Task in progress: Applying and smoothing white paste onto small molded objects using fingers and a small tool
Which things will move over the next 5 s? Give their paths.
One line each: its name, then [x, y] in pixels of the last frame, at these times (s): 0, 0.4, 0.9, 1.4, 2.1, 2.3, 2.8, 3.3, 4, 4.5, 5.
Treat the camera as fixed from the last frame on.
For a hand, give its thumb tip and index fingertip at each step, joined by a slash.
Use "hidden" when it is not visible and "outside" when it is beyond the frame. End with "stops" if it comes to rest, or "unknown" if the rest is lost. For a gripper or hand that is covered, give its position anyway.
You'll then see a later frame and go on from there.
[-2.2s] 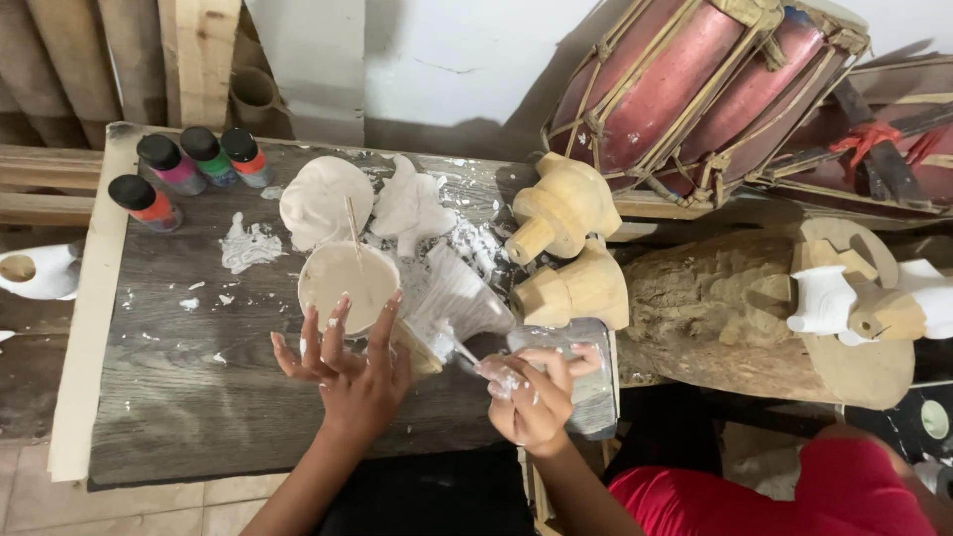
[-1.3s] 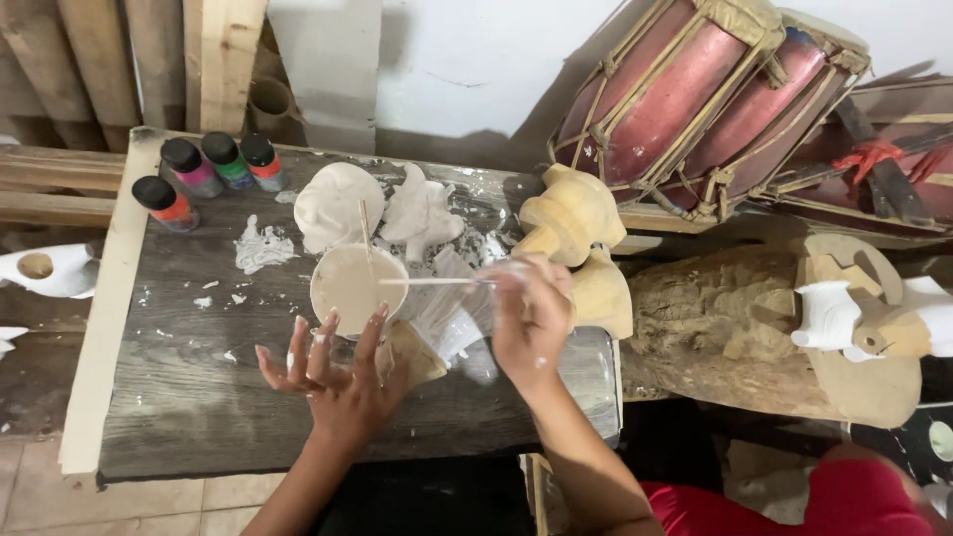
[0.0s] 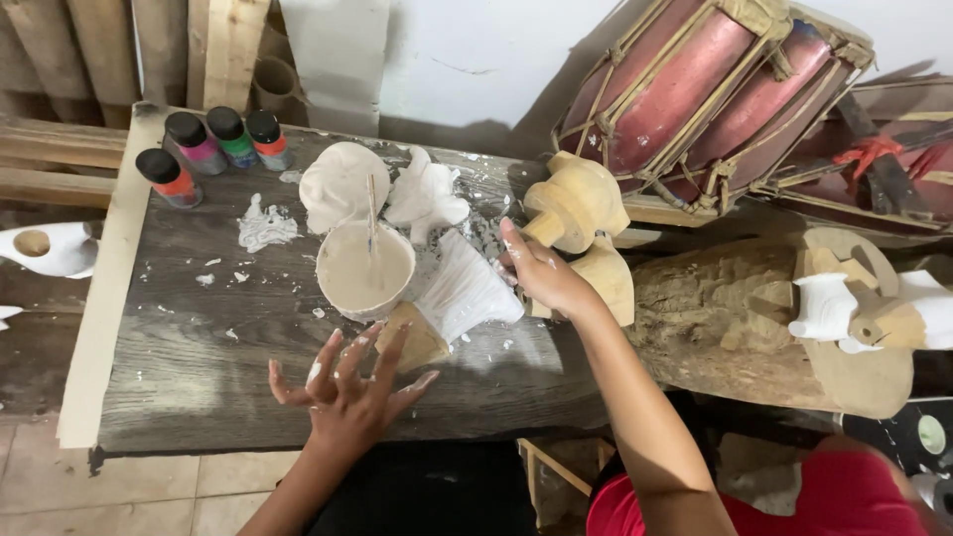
white-coated wooden puppet torso: [456, 296] [455, 298] [454, 312] [478, 300] [480, 288] [477, 289] [463, 271] [458, 279] [475, 293] stops
left hand: [438, 369]/[400, 331] [430, 368]/[398, 325] [418, 363]/[390, 328] [433, 349]/[420, 319] [423, 333]/[403, 295] [419, 333]/[395, 304] [401, 329]/[381, 312] [386, 326]/[372, 298] [353, 314]/[343, 285] [356, 305]/[347, 278] [361, 305]/[354, 277]
right hand: [504, 221]/[503, 225] [512, 221]/[507, 269] [518, 247]/[492, 292] [546, 259]/[517, 297] [540, 282]/[517, 288] [539, 283]/[517, 293] [529, 271]/[491, 246] [511, 279]/[497, 286] [507, 279]/[547, 293] [508, 247]/[537, 259] [506, 260]/[538, 278]

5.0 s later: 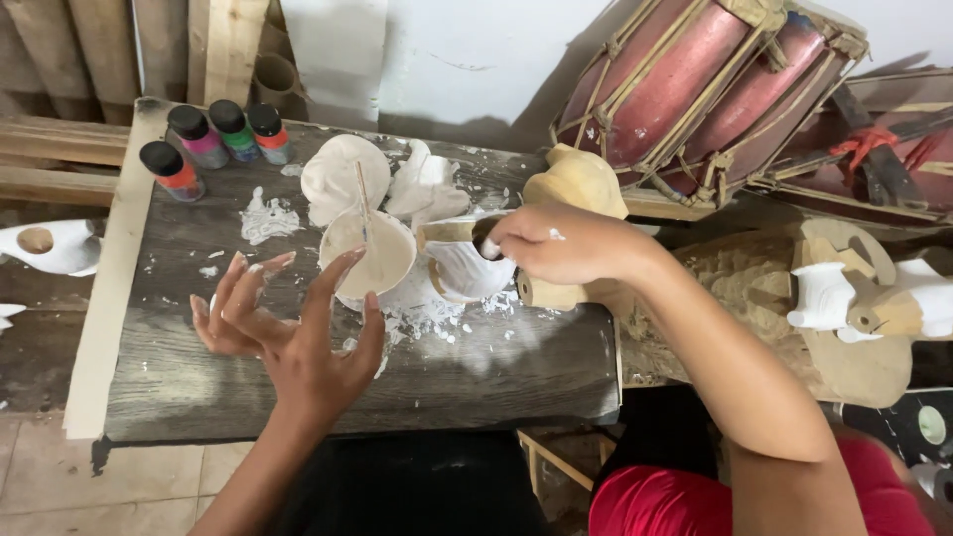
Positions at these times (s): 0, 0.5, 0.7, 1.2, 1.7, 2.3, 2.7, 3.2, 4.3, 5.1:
thin paste-covered paintbrush: [366, 223] [366, 223] [366, 223] [366, 223] [347, 209] [354, 234] [333, 242] hidden [410, 267] [538, 220]
white-coated wooden puppet torso: [469, 261] [469, 259] [457, 236] stops
cup of white paste: [368, 256] [368, 256] [368, 256] [363, 258] [362, 257] [356, 260] [350, 276] [345, 282] [364, 268] [364, 268]
left hand: [361, 286]/[353, 258] [402, 313]/[329, 244] [408, 318]/[323, 237] [398, 300]/[280, 220] [400, 296]/[279, 220] [402, 298]/[278, 213] [400, 292]/[260, 226] [402, 298]/[235, 243] [402, 332]/[241, 277] [435, 311]/[410, 245]
right hand: [503, 241]/[534, 258] [516, 224]/[542, 252] [518, 234]/[537, 250] [430, 193]/[416, 175] [354, 201]/[349, 167] [363, 204]/[356, 203] [348, 227]/[353, 230] [356, 242]/[368, 255] [418, 268]/[420, 260] [609, 220]/[595, 224]

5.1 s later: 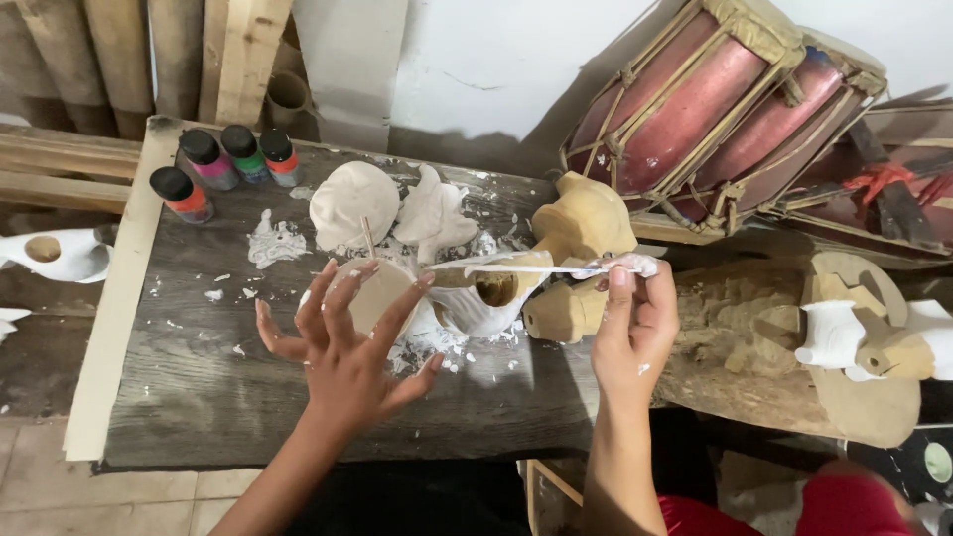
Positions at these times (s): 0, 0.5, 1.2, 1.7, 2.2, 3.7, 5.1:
thin paste-covered paintbrush: [554, 270] [551, 265] [555, 271] [551, 274] [552, 292] [537, 299] [535, 299]
white-coated wooden puppet torso: [484, 292] [484, 282] [486, 280] [486, 280] [488, 274] [479, 271] [475, 277]
right hand: [625, 270]/[611, 272] [628, 264]/[614, 266] [621, 269]/[606, 270] [613, 275]/[600, 273] [607, 300]/[599, 292] [599, 312]/[589, 300] [596, 311]/[586, 299]

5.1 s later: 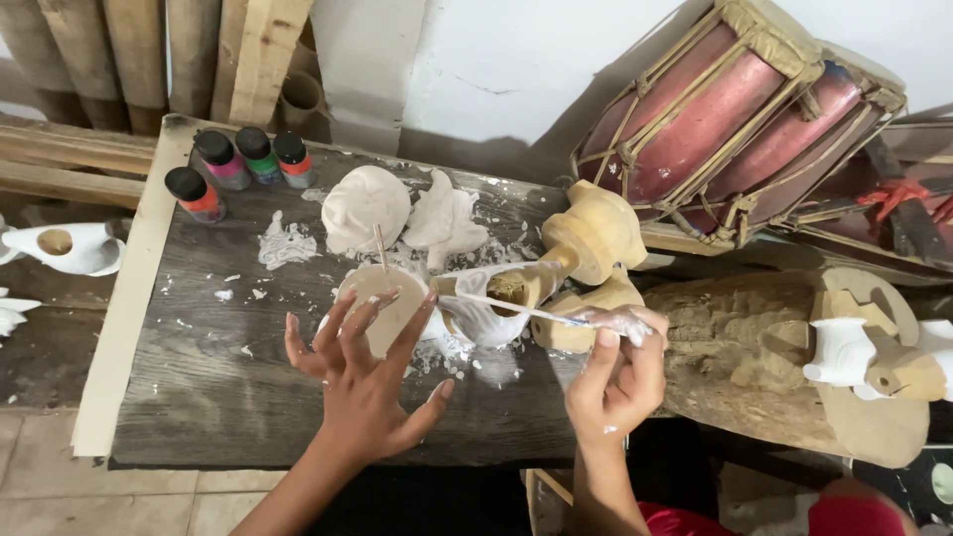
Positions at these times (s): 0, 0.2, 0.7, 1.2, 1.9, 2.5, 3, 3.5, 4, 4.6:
thin paste-covered paintbrush: [545, 314] [545, 301] [544, 303] [535, 297] [522, 287] [523, 297] [538, 293] [567, 351] [571, 319] [574, 313]
right hand: [608, 329]/[598, 316] [607, 317]/[597, 303] [602, 319]/[594, 306] [591, 313]/[578, 301] [572, 299]/[565, 298] [572, 314]/[562, 304] [596, 309]/[583, 300] [627, 372]/[615, 359] [624, 340]/[616, 324] [637, 331]/[619, 321]

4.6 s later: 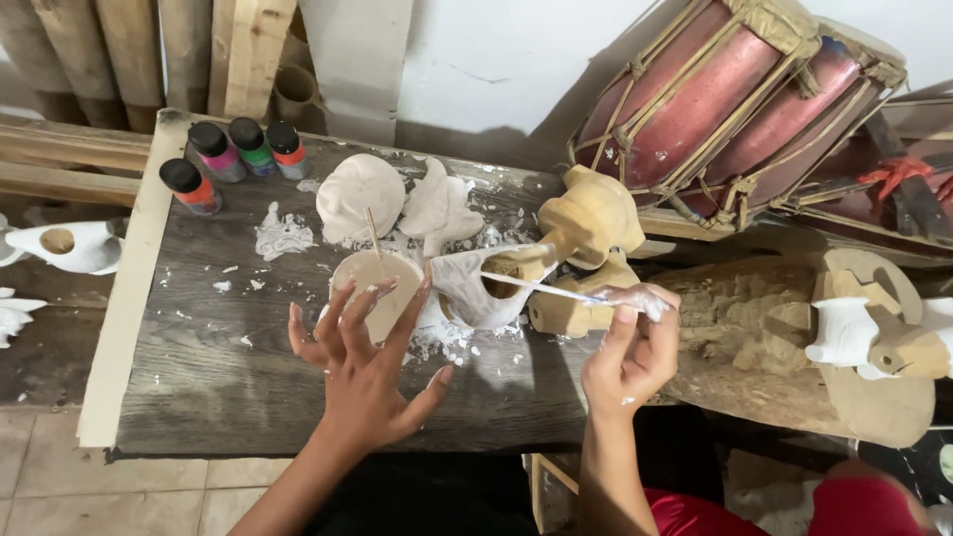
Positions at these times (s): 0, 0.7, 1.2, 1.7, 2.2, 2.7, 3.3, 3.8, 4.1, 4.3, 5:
thin paste-covered paintbrush: [569, 293] [566, 288] [521, 279] [470, 284] [449, 275] [394, 284] [358, 288] [489, 231] [469, 234] [437, 246] [397, 269]
white-coated wooden puppet torso: [487, 286] [486, 288] [409, 306] stops
cup of white paste: [377, 292] [377, 292] [377, 292] [377, 292] [377, 292] [375, 298] [354, 305] [361, 296] stops
left hand: [452, 367]/[428, 293] [451, 370]/[426, 297] [442, 371]/[416, 300] [437, 362]/[413, 297] [432, 357]/[406, 294] [410, 340]/[293, 256] [402, 324]/[266, 261] [417, 337]/[287, 277] [430, 358]/[353, 295] [428, 359]/[386, 302] [432, 355]/[388, 302]
right hand: [631, 308]/[614, 300] [626, 300]/[613, 292] [578, 286]/[565, 270] [516, 275]/[507, 279] [479, 266]/[478, 261] [399, 287]/[413, 281] [359, 276]/[369, 288] [541, 190]/[527, 200] [514, 214]/[518, 219] [463, 220]/[458, 226] [404, 246]/[416, 247]

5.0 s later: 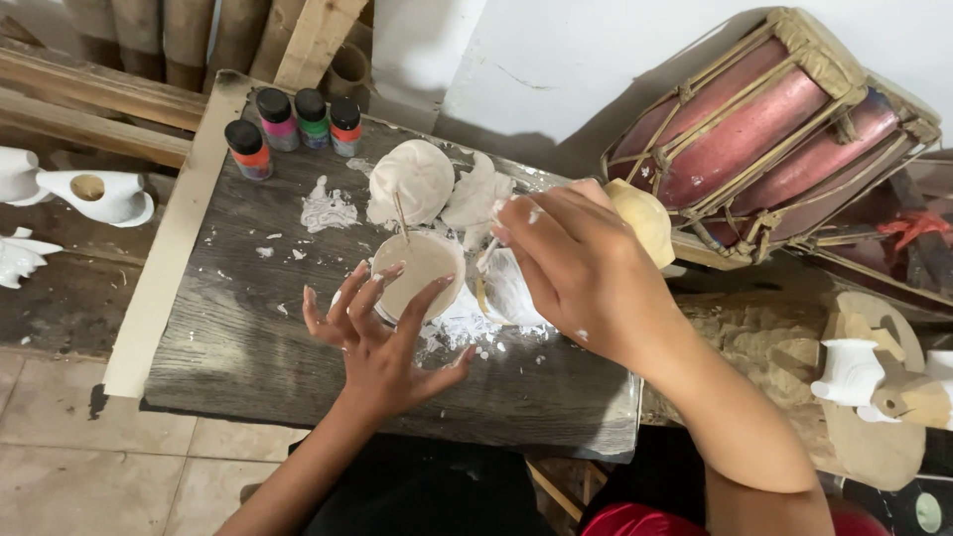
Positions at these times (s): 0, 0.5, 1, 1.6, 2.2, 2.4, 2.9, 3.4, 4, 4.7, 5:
thin paste-covered paintbrush: [490, 250] [480, 249] [491, 248] [488, 233] [506, 225] [495, 229] [487, 252] [505, 251] [502, 252] [497, 242] [527, 250]
right hand: [498, 230]/[512, 231] [484, 238]/[490, 236] [502, 229]/[515, 240] [510, 206]/[507, 189] [537, 201]/[538, 204] [513, 210]/[516, 205] [489, 232]/[501, 235] [513, 235]/[531, 245] [527, 236]/[532, 254] [509, 223]/[521, 228] [561, 232]/[559, 242]

